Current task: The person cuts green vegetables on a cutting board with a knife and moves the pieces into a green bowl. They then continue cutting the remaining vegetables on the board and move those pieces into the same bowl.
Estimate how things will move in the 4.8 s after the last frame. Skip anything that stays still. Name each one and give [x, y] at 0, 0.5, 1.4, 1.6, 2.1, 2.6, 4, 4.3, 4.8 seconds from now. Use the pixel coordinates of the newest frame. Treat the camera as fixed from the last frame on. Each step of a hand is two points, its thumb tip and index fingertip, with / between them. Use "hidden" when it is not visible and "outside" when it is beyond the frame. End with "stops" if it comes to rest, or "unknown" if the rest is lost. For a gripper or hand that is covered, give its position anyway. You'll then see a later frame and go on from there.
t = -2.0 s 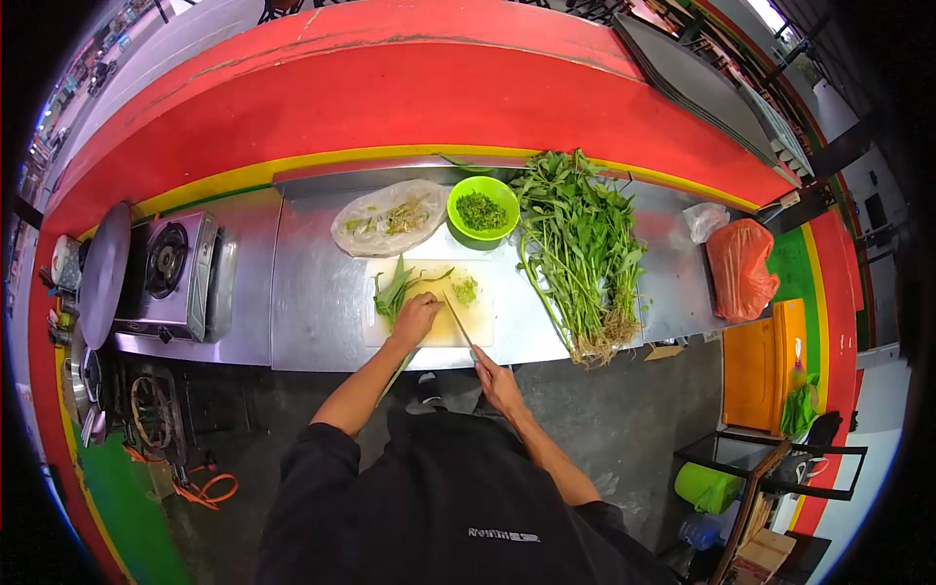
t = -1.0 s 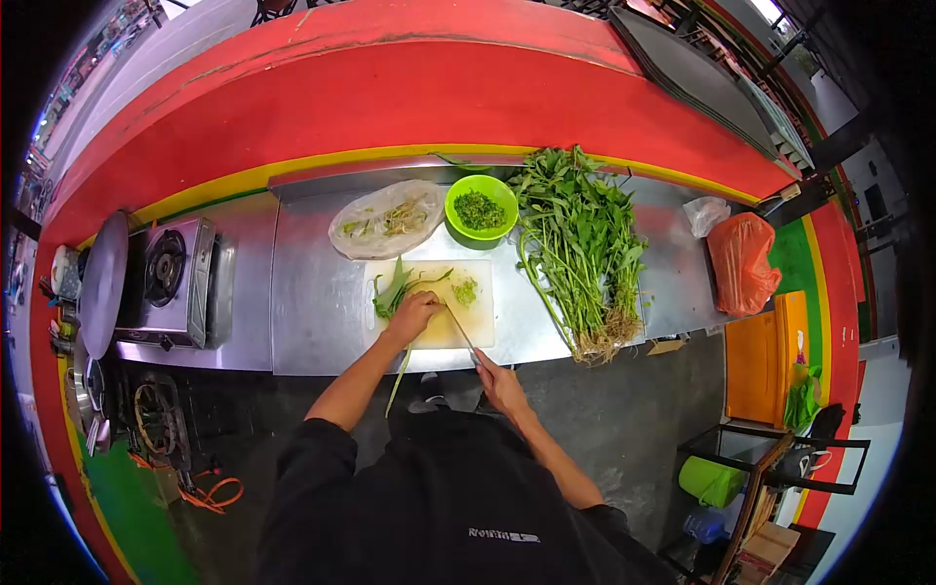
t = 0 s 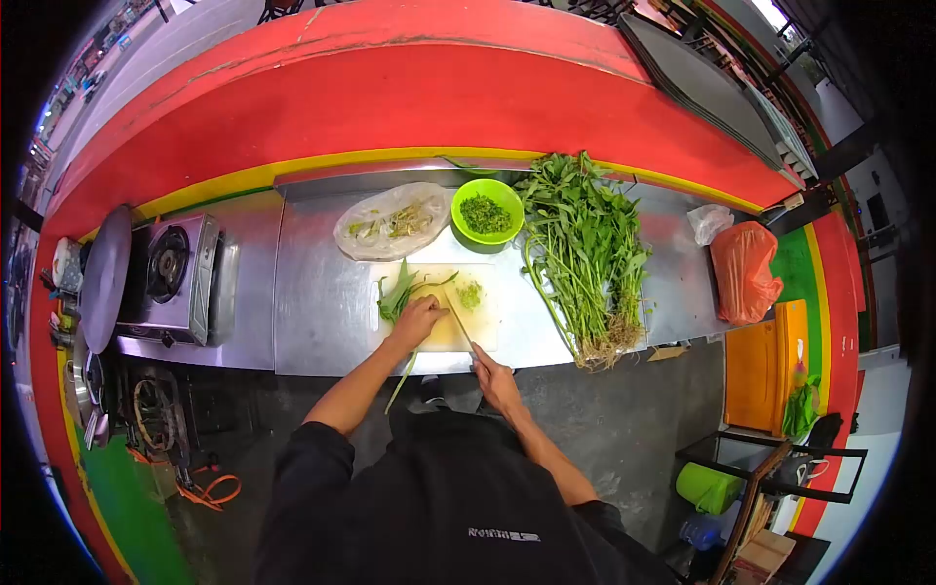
long green vegetable stem: [405, 371] [407, 372] [406, 371] [407, 371] [407, 370] [408, 370] [407, 369] [407, 369] [367, 352]
left hand: [436, 315]/[447, 310] [440, 312]/[448, 307] [437, 312]/[447, 309] [439, 313]/[449, 308] [441, 314]/[450, 309] [444, 314]/[449, 308] [444, 315]/[447, 311] [444, 309]/[445, 304] [378, 282]/[376, 278]

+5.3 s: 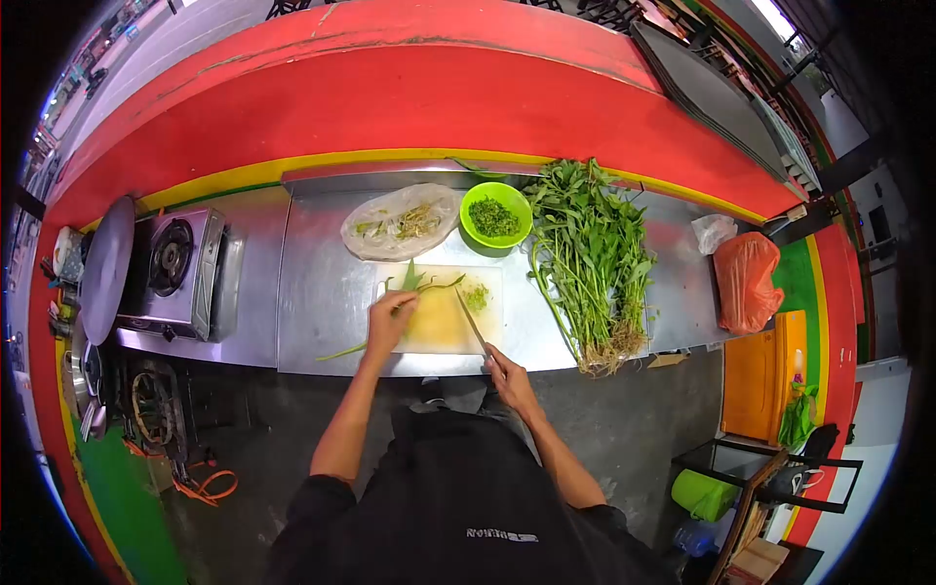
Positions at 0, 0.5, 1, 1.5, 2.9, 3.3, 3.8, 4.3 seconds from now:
left hand: [413, 299]/[414, 290] [451, 319]/[451, 316] stops

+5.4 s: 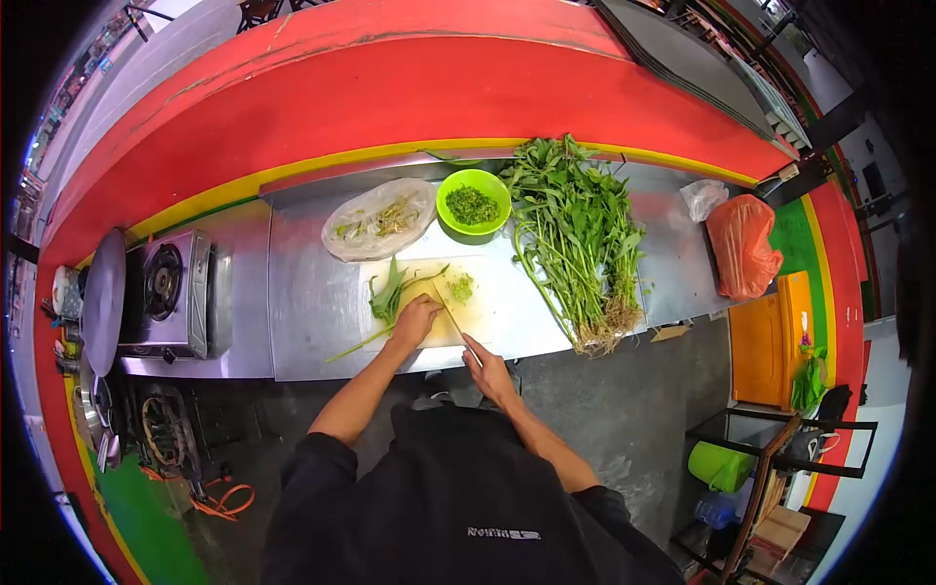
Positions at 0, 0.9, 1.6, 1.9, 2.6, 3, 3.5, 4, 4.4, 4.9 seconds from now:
left hand: [439, 309]/[442, 304] [439, 310]/[442, 306] [438, 311]/[437, 306] [434, 314]/[437, 310] [436, 311]/[441, 306] [435, 312]/[441, 306] [439, 310]/[441, 306] [440, 310]/[441, 305] [438, 308]/[440, 299] [424, 302]/[416, 276]

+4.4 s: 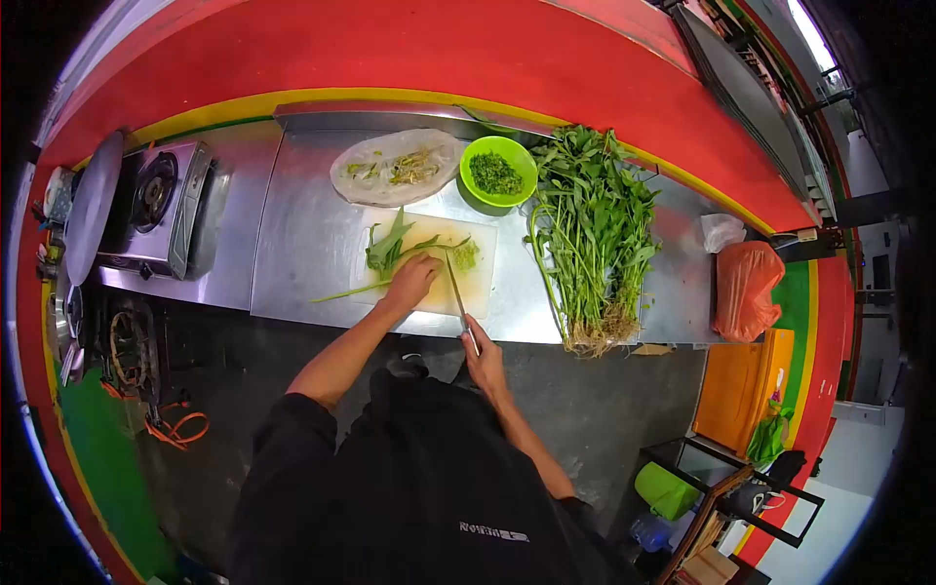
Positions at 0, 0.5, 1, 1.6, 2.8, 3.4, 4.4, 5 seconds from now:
left hand: [438, 272]/[442, 263] [423, 262]/[422, 234] [424, 271]/[428, 248] [426, 270]/[436, 239] [429, 274]/[430, 271] [444, 278]/[444, 276] stops
right hand: [464, 332]/[467, 316] [469, 333]/[471, 313] [469, 329]/[471, 310] [473, 328]/[472, 311] [488, 332]/[488, 314] [476, 343]/[478, 324] [467, 334]/[470, 314] [464, 327]/[467, 308]

